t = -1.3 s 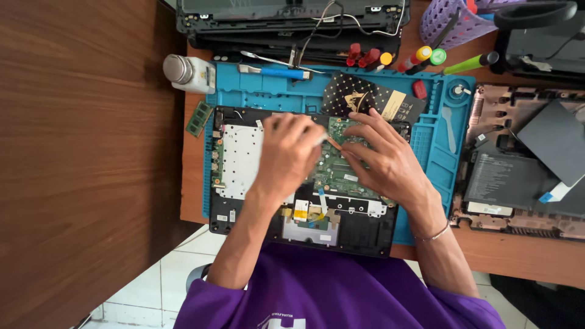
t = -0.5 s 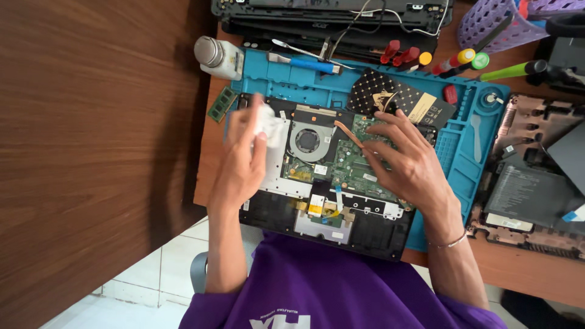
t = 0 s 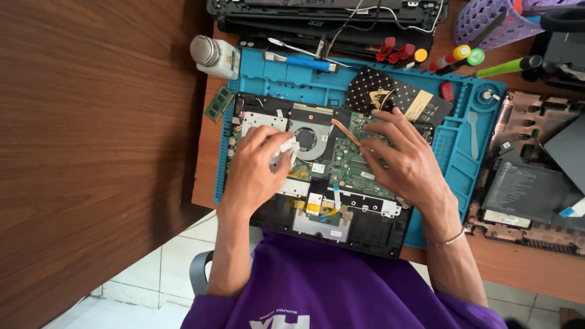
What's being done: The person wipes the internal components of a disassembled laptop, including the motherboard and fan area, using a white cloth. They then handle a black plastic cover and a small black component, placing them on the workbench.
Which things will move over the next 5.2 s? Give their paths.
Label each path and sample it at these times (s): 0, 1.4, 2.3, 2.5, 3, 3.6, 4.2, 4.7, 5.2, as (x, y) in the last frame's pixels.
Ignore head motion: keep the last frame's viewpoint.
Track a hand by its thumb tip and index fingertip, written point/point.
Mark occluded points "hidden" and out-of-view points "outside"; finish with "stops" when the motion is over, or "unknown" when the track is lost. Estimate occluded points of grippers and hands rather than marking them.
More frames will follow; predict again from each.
crumpled white cloth: (287, 149) (285, 143) (315, 151) (304, 166) (303, 155) (283, 159) (288, 150) (281, 140) (286, 137)
left hand: (285, 154)/(290, 137) (279, 146)/(288, 138) (315, 158)/(324, 148) (303, 168)/(305, 161) (301, 157)/(306, 147) (280, 161)/(287, 148) (289, 151)/(290, 141) (283, 141)/(282, 131) (285, 138)/(289, 129)
right hand: (364, 152)/(364, 145) (362, 151)/(359, 140) (363, 152)/(359, 140) (363, 153)/(358, 140) (361, 151)/(356, 140) (358, 153)/(353, 141) (333, 170)/(323, 151) (334, 168)/(323, 150) (327, 169)/(314, 148)

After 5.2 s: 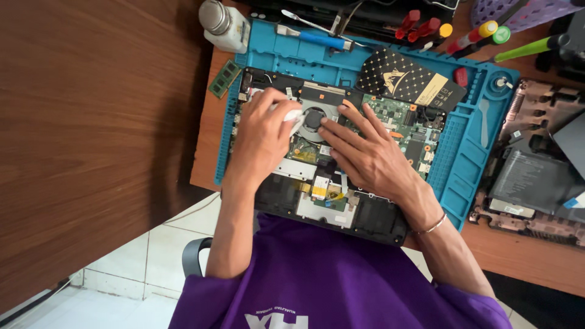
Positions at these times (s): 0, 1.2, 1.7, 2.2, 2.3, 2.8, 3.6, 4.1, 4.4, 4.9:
crumpled white cloth: (293, 117) (279, 113) (297, 120) (303, 118) (297, 117) (296, 115) (296, 110) (293, 104) (292, 100) (275, 125)
left hand: (292, 118)/(297, 109) (279, 120)/(285, 109) (298, 123)/(303, 113) (296, 120)/(308, 111) (297, 118)/(302, 109) (289, 117)/(298, 108) (292, 112)/(298, 103) (288, 109)/(296, 97) (291, 102)/(295, 89) (275, 126)/(283, 119)

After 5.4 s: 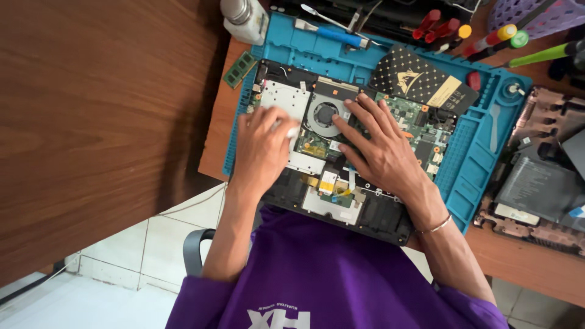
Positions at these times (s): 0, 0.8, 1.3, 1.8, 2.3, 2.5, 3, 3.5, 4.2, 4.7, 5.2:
crumpled white cloth: (291, 132) (285, 163) (292, 162) (308, 162) (279, 162) (278, 161) (278, 160) (280, 151) (284, 132) (279, 125) (289, 120)
left hand: (289, 137)/(296, 127) (285, 168)/(290, 157) (288, 167)/(303, 166) (300, 165)/(313, 167) (275, 164)/(291, 161) (278, 164)/(285, 157) (273, 162)/(283, 157) (280, 157)/(286, 148) (280, 139)/(289, 131) (278, 134)/(285, 123) (286, 126)/(295, 121)
right hand: (342, 147)/(335, 118) (341, 149)/(334, 122) (341, 149)/(335, 122) (341, 150)/(335, 122) (340, 149)/(334, 122) (341, 149)/(334, 121) (340, 153)/(335, 126) (337, 169)/(331, 147) (335, 163)/(330, 136) stops

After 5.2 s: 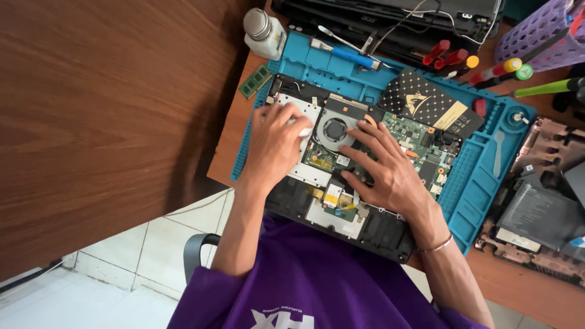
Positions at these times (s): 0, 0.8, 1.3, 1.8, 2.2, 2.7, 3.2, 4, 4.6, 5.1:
crumpled white cloth: (303, 130) (302, 138) (301, 134) (300, 134) (299, 127) (287, 125) (282, 123) (273, 143) (284, 125) (291, 131)
left hand: (298, 136)/(308, 132) (300, 144)/(307, 137) (299, 140)/(305, 130) (298, 140)/(305, 132) (301, 134)/(306, 122) (288, 133)/(288, 119) (284, 128)/(283, 118) (272, 147)/(275, 136) (289, 130)/(291, 119) (296, 137)/(299, 128)

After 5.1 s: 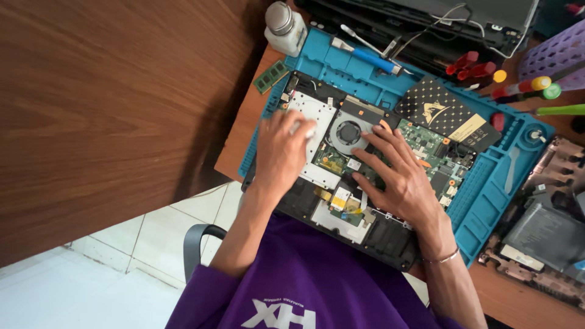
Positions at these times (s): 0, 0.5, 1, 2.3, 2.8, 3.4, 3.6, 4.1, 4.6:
crumpled white cloth: (306, 130) (289, 121) (289, 120) (276, 155) (274, 163) (262, 150) (273, 151) (276, 148) (306, 160)
left hand: (310, 136)/(314, 127) (289, 127)/(293, 114) (289, 129)/(294, 113) (277, 155)/(278, 145) (273, 162)/(272, 153) (263, 146)/(261, 138) (277, 148)/(276, 142) (280, 148)/(281, 138) (307, 162)/(311, 151)

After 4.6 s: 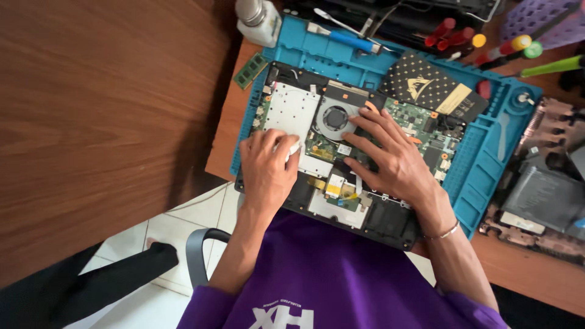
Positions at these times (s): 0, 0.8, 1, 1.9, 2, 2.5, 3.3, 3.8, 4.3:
crumpled white cloth: (293, 149) (326, 167) (326, 168) (326, 164) (330, 159) (364, 145) (374, 125) (370, 108) (376, 113)
left hand: (294, 151)/(297, 140) (320, 170)/(328, 159) (321, 169)/(328, 158) (321, 166)/(326, 158) (325, 160)/(333, 149) (358, 149)/(370, 134) (369, 127)/(379, 115) (365, 111)/(375, 94) (370, 118)/(383, 100)
right hand: (347, 161)/(345, 137) (376, 170)/(380, 140) (379, 172)/(383, 145) (381, 169)/(388, 143) (383, 169)/(390, 143) (402, 156)/(403, 139) (412, 142)/(413, 127) (419, 145)/(415, 128) (422, 141)/(422, 128)

